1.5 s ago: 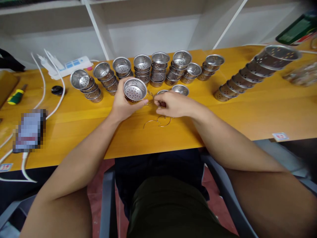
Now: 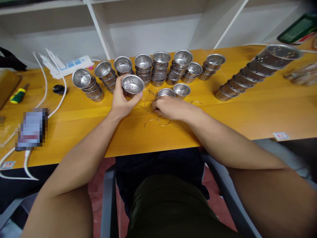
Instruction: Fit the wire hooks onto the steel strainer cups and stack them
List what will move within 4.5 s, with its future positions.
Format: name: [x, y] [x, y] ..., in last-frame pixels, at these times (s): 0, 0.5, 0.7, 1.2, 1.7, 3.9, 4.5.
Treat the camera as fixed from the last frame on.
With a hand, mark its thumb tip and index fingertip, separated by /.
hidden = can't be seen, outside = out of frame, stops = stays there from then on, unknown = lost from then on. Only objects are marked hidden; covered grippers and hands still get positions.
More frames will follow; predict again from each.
thin curved wire hook: hidden hidden hidden hidden hidden [163, 81] [158, 88]
right hand: [158, 109]/[157, 113] [158, 116]/[156, 115] [158, 116]/[156, 116] [158, 113]/[156, 115] [157, 118]/[155, 120] [154, 72]/[153, 74] [151, 77]/[152, 76]

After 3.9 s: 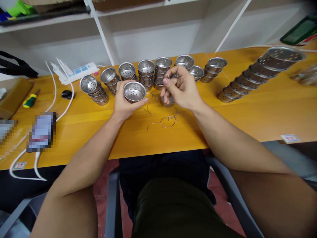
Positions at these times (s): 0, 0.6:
thin curved wire hook: [166, 85] [161, 91]

